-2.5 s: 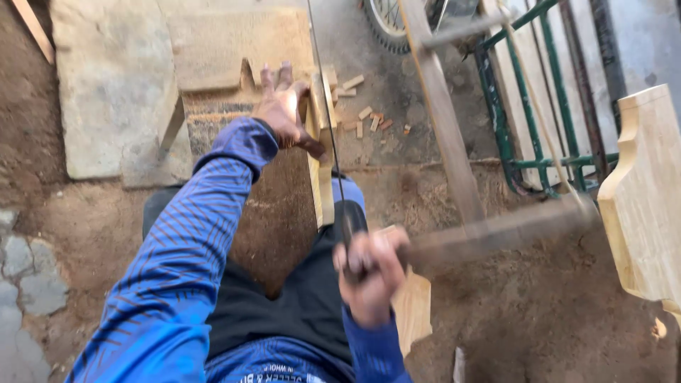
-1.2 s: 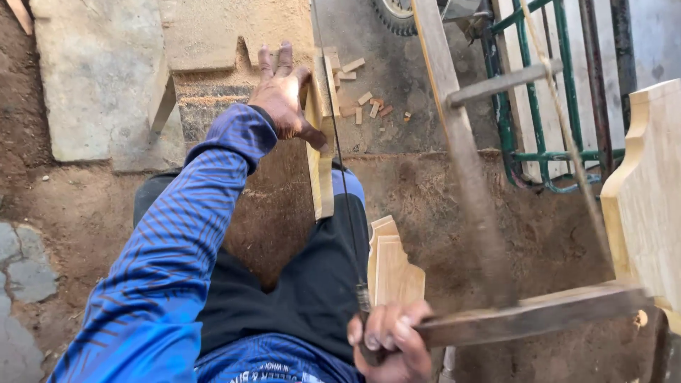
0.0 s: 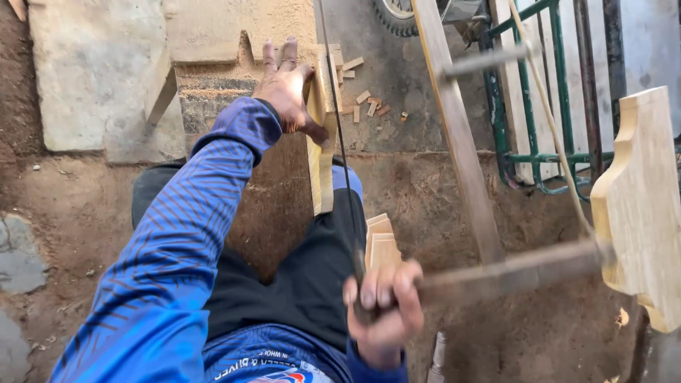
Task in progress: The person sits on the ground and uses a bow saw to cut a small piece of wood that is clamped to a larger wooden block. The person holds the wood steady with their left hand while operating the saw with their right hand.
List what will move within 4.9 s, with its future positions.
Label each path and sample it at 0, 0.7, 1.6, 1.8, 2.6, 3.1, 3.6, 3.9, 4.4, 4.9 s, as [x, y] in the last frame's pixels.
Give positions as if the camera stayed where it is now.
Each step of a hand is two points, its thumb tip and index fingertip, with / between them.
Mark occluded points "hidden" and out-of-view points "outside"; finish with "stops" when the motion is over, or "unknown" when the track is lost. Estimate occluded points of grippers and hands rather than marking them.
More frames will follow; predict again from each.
wooden bow saw: [462, 154] [457, 144] [452, 131] [456, 166] [455, 176] [449, 126] [445, 106] [453, 171] [445, 126] [438, 94]
left hand: [323, 148]/[306, 66] [321, 147]/[301, 65] [319, 150]/[304, 73] [322, 148]/[302, 69] [334, 160]/[297, 107] [335, 160]/[298, 103] stops
right hand: [405, 281]/[400, 290] [397, 253]/[391, 262] [394, 230]/[385, 239] [399, 293]/[390, 299] [394, 295]/[383, 305] [380, 191]/[368, 205] [370, 166]/[363, 176] [393, 309]/[386, 312] [384, 210]/[372, 223] [383, 140]/[369, 160]

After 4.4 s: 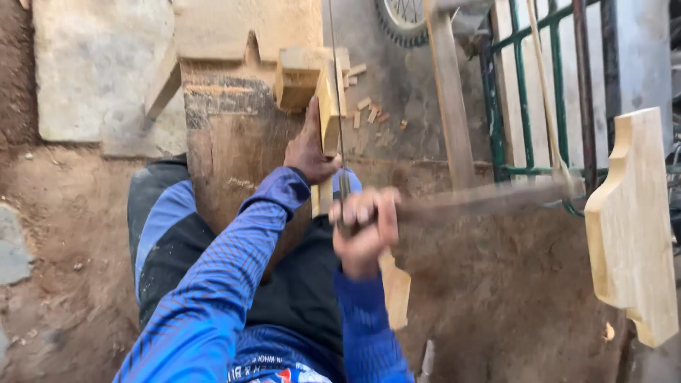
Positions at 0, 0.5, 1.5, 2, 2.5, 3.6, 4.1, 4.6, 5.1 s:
wooden bow saw: [452, 122] [446, 92] [471, 201] [459, 111] [454, 125] [449, 133] [450, 153] [455, 167] [448, 131]
right hand: [390, 201]/[378, 214] [392, 135]/[377, 153] [419, 368]/[416, 371] [380, 167]/[386, 184] [377, 189]/[384, 201] [372, 205]/[381, 215] [385, 266]/[395, 277] [388, 305]/[392, 308] [375, 220]/[380, 233]

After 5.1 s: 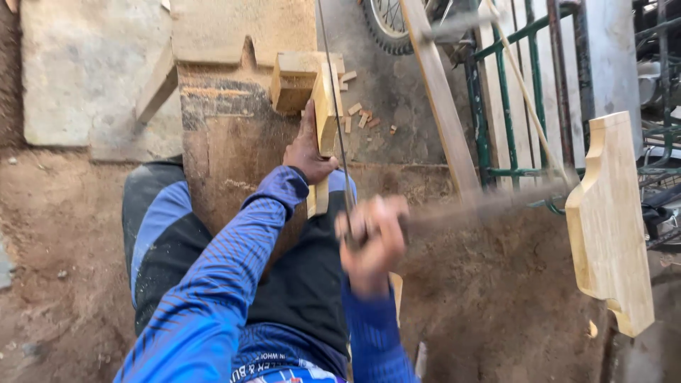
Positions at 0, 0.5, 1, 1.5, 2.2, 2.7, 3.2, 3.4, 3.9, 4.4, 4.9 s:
wooden bow saw: [448, 122] [444, 111] [438, 95] [453, 109] [445, 94] [443, 91] [439, 104] [437, 103] [461, 84] [473, 177] [462, 123]
curved pale wooden board: [326, 132] [325, 135] [324, 139] [322, 136] [322, 136] [322, 136] [326, 126] [323, 125] [321, 111] [328, 123] [330, 126]
left hand: [335, 157]/[302, 95] [335, 157]/[303, 100] [336, 162]/[305, 107] [262, 289]/[254, 244] outside outside [348, 177]/[306, 143] [346, 165]/[305, 142] [333, 150]/[304, 118] [337, 149]/[305, 107] [339, 153]/[307, 106]
right hand: [381, 207]/[386, 220] [375, 158]/[376, 178] [365, 133]/[374, 143] [377, 131]/[379, 145] [398, 111]/[398, 127] [397, 104]/[397, 119] [379, 125]/[381, 139] [368, 134]/[374, 143] [377, 107]/[384, 119] [403, 241]/[392, 261] [401, 157]/[379, 180]

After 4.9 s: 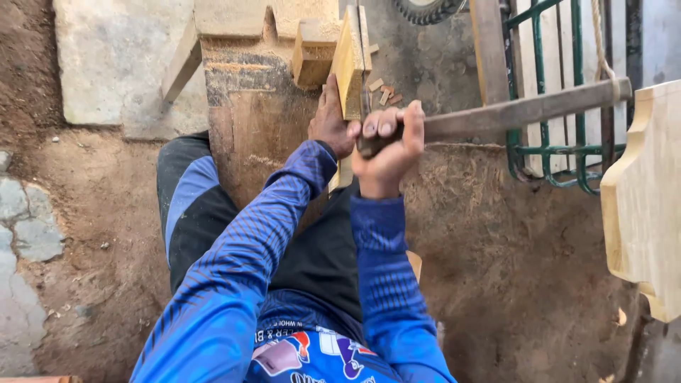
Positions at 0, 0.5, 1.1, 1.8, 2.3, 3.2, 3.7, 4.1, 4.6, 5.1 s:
wooden bow saw: [493, 80] [492, 95] [492, 78] [490, 79] [488, 57] [483, 65] [482, 49] [503, 150] [502, 155] [495, 78]
right hand: [424, 119]/[400, 145] [409, 131]/[400, 156] [407, 156]/[399, 172] [406, 153]/[398, 164] [408, 107]/[399, 118] [414, 134]/[400, 157] [410, 98]/[402, 115] [453, 306]/[441, 313] [450, 301]/[441, 308] [422, 145]/[415, 169]

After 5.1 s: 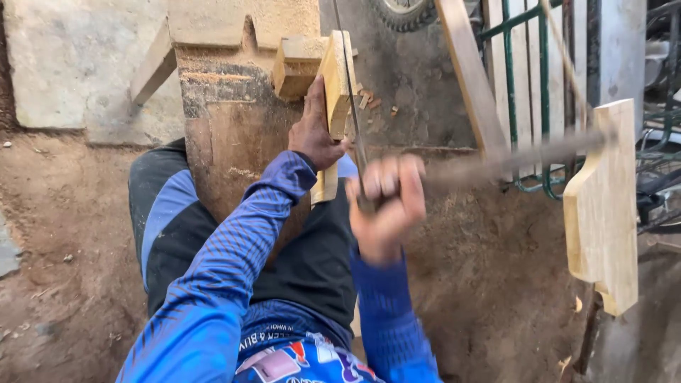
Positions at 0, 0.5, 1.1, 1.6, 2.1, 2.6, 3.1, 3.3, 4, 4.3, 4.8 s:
wooden bow saw: [479, 106] [475, 73] [478, 54] [479, 113] [497, 135] [497, 147] [481, 137] [491, 165] [470, 110] [483, 91] [494, 101]
curved pale wooden board: [335, 112] [333, 110] [331, 107] [333, 107] [334, 106] [329, 105] [333, 107] [334, 108] [336, 112] [338, 142] [338, 142]
left hand: [348, 141]/[311, 73] [347, 135]/[310, 70] [346, 135]/[309, 69] [343, 137]/[309, 68] [346, 140]/[312, 71] [346, 139]/[309, 70] [345, 136]/[311, 66] [345, 139]/[312, 68] [352, 141]/[310, 72] [281, 186]/[252, 138] [169, 235]/[140, 226]
right hand: [411, 166]/[404, 188] [410, 116]/[395, 148] [411, 88]/[396, 110] [413, 176]/[405, 207] [449, 237]/[441, 257] [452, 274]/[442, 287] [424, 233]/[405, 250] [436, 299]/[419, 300] [398, 144]/[385, 166] [409, 112]/[394, 128] [414, 108]/[401, 123]

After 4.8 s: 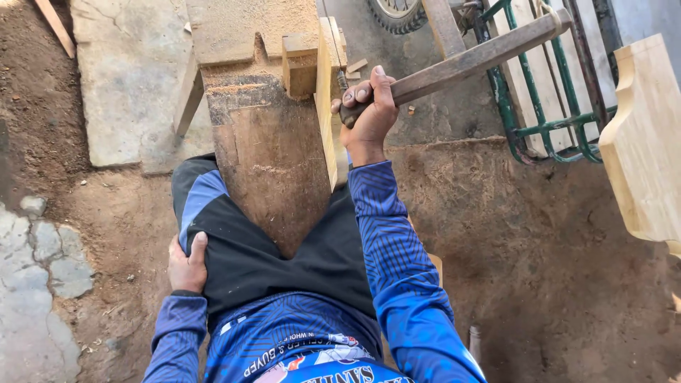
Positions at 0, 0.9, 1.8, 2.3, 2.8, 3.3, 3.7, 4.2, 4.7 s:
wooden bow saw: [451, 45] [423, 1] outside [420, 19] outside outside outside [451, 73] [443, 48]
left hand: [202, 234]/[180, 233] [200, 224]/[189, 217] [205, 225]/[185, 215] [328, 165]/[289, 133] [360, 131]/[321, 99] [362, 126]/[316, 94] [359, 131]/[317, 94] [350, 131]/[314, 83] [354, 135]/[311, 85]
right hand: [383, 69]/[376, 86] [380, 78]/[373, 101] [385, 89]/[380, 108] [379, 97]/[374, 116] [386, 90]/[381, 104] [379, 73]/[378, 91] [394, 87]/[381, 107] [432, 229]/[413, 243] [407, 153]/[395, 172]

